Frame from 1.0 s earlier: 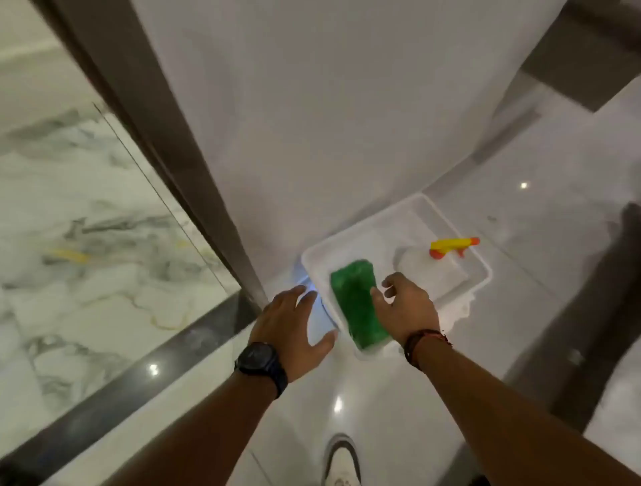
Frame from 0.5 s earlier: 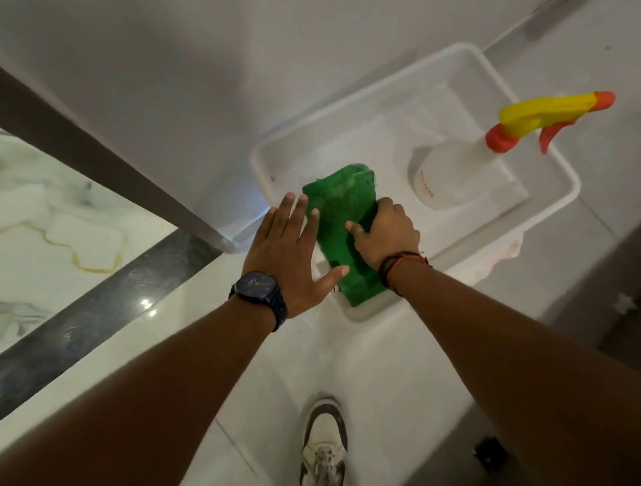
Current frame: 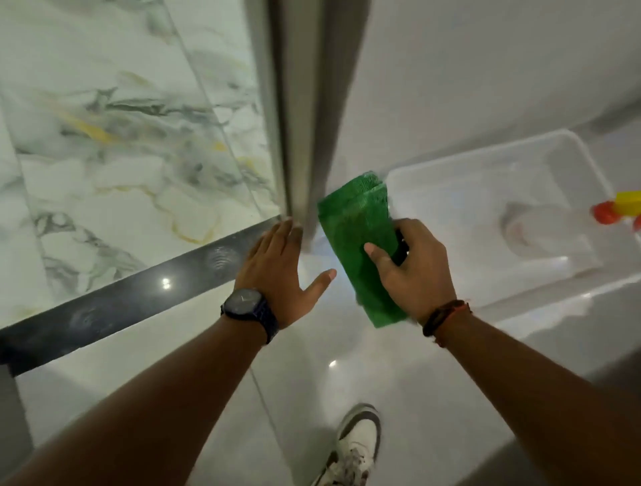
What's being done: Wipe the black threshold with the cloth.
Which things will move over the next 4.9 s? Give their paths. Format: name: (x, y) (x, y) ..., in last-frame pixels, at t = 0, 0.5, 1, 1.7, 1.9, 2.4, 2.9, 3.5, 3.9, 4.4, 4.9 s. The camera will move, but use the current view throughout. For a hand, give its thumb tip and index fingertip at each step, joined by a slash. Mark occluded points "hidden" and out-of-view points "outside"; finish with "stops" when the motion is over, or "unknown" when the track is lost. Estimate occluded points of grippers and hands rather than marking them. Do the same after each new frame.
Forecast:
green cloth: (363, 246) (251, 274) (249, 257) (258, 262) (251, 254) (219, 292) (207, 270) (195, 289) (147, 293) (157, 299) (110, 333)
left hand: (333, 268)/(298, 218) (208, 329)/(180, 308) (197, 317)/(173, 301) (196, 318)/(172, 301) (198, 318)/(172, 300) (187, 324)/(155, 309) (140, 333)/(103, 334) (107, 348)/(68, 357) (104, 347)/(63, 357) (83, 359)/(40, 368) (76, 364)/(35, 372)
right hand: (367, 244)/(379, 236) (246, 266)/(254, 262) (231, 255)/(238, 235) (243, 260)/(251, 242) (234, 250)/(245, 231) (206, 300)/(202, 281) (186, 270)/(193, 249) (178, 290)/(180, 270) (124, 297)/(128, 274) (137, 305)/(137, 284) (93, 345)/(84, 330)

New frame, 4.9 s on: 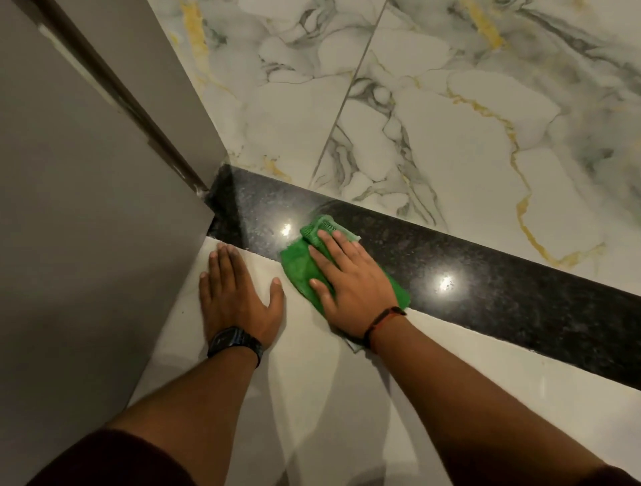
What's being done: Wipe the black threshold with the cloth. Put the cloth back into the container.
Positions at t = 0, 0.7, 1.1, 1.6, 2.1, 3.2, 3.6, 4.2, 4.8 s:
green cloth: (335, 279) (306, 250) (314, 224) (307, 242) (290, 237) (536, 350) outside (616, 453) outside
left hand: (274, 284)/(228, 251) (279, 285)/(227, 249) (290, 286)/(228, 247) (296, 292)/(230, 249) (300, 296)/(231, 249) (464, 370)/(407, 305) (463, 367)/(412, 304) (497, 436)/(469, 359) outside
right hand: (315, 280)/(315, 248) (287, 255)/(283, 227) (287, 214)/(295, 184) (288, 245)/(282, 220) (267, 242)/(268, 215) (516, 344)/(515, 308) outside (631, 435)/outside outside

